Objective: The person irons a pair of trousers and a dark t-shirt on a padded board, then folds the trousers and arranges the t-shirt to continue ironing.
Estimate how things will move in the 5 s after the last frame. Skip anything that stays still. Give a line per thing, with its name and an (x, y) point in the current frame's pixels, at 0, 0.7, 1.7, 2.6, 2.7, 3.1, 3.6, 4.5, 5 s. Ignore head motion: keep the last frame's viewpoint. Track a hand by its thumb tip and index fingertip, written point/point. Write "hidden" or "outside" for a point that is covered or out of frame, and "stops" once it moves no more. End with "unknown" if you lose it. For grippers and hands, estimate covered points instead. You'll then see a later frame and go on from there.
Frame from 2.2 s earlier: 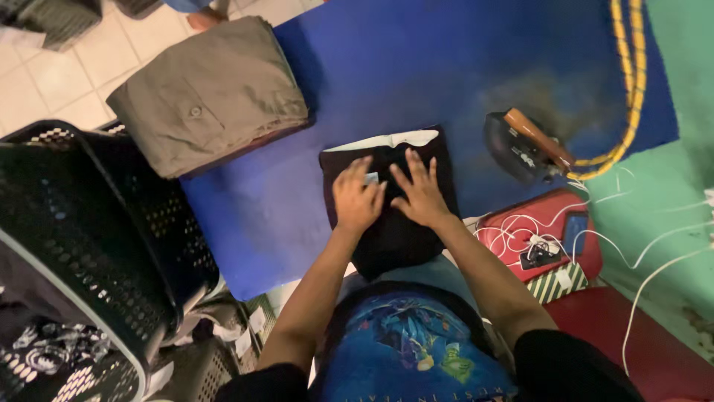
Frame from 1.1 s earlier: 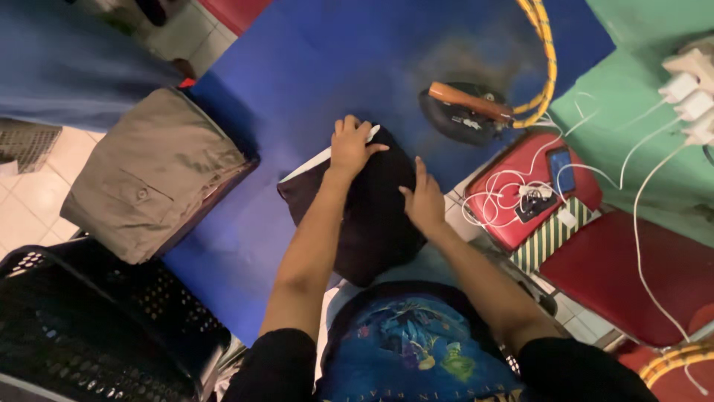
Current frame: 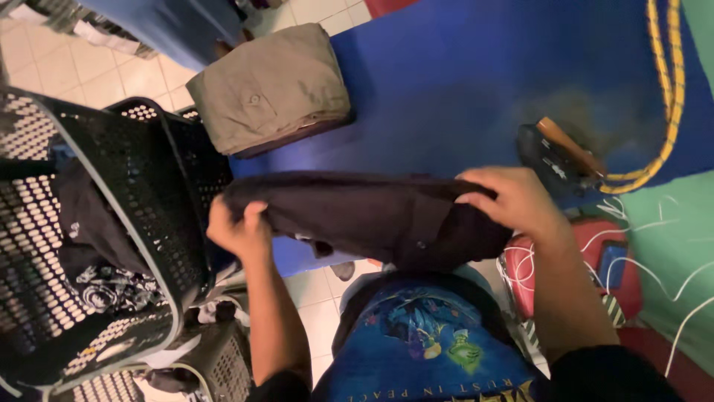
black folded trousers: (363, 218) (378, 183) (373, 190) (368, 187) (369, 186) (376, 179) (374, 187) (382, 189) (389, 190)
left hand: (262, 197)/(243, 194) (314, 154)/(295, 144) (420, 181)/(415, 156) (425, 156)/(426, 144) (433, 153)/(423, 131) (337, 172)/(329, 145) (456, 147)/(452, 137) (408, 131)/(413, 128) (454, 114)/(461, 105)
right hand: (461, 199)/(461, 175) (437, 154)/(448, 142) (454, 199)/(468, 195) (443, 185)/(439, 182) (421, 186)/(417, 183) (441, 189)/(444, 182) (448, 213)/(456, 210) (431, 225)/(445, 225) (441, 224)/(449, 215)

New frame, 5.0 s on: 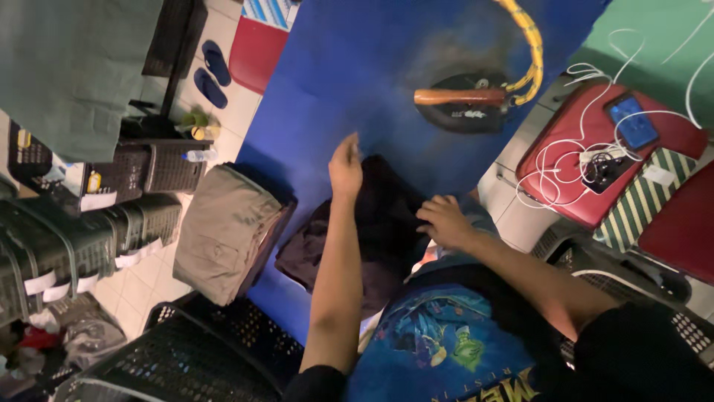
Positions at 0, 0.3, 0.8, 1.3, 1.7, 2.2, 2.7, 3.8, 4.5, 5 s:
black folded trousers: (357, 237) (351, 234) (351, 229) (350, 228) (351, 230) (353, 239) (356, 233) (366, 232) (369, 231) (374, 235)
left hand: (358, 146)/(358, 135) (365, 160)/(358, 154) (372, 168)/(362, 148) (368, 194)/(358, 178) (357, 252)/(361, 238) (398, 268)/(399, 256) (384, 266)/(375, 252) (382, 215)/(357, 196) (386, 208)/(366, 192) (362, 248)/(350, 242)
right hand: (419, 231)/(419, 219) (413, 226)/(423, 222) (415, 215)/(404, 203) (420, 216)/(414, 194) (417, 210)/(408, 206) (411, 202)/(407, 199) (433, 201)/(417, 203) (384, 202)/(370, 177) (381, 195)/(369, 172) (457, 104)/(463, 73)

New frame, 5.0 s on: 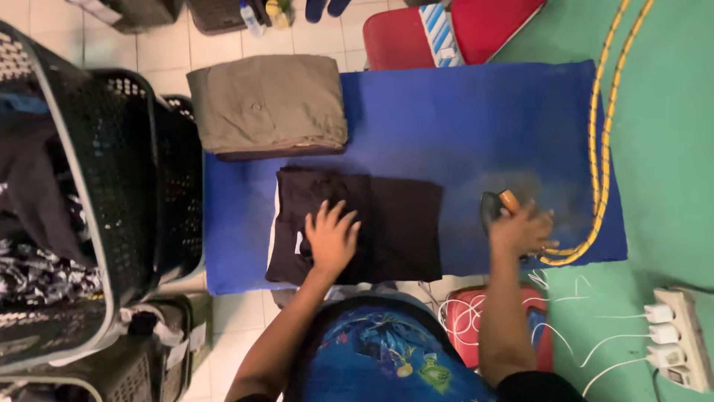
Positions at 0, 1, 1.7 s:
black iron with wooden handle: (513, 220) (398, 209) (384, 205)
left hand: (357, 226)/(352, 213) (335, 254)/(332, 240) (262, 232)/(258, 224)
right hand: (507, 211)/(535, 200) (402, 213)/(394, 185) (382, 194)/(372, 175)

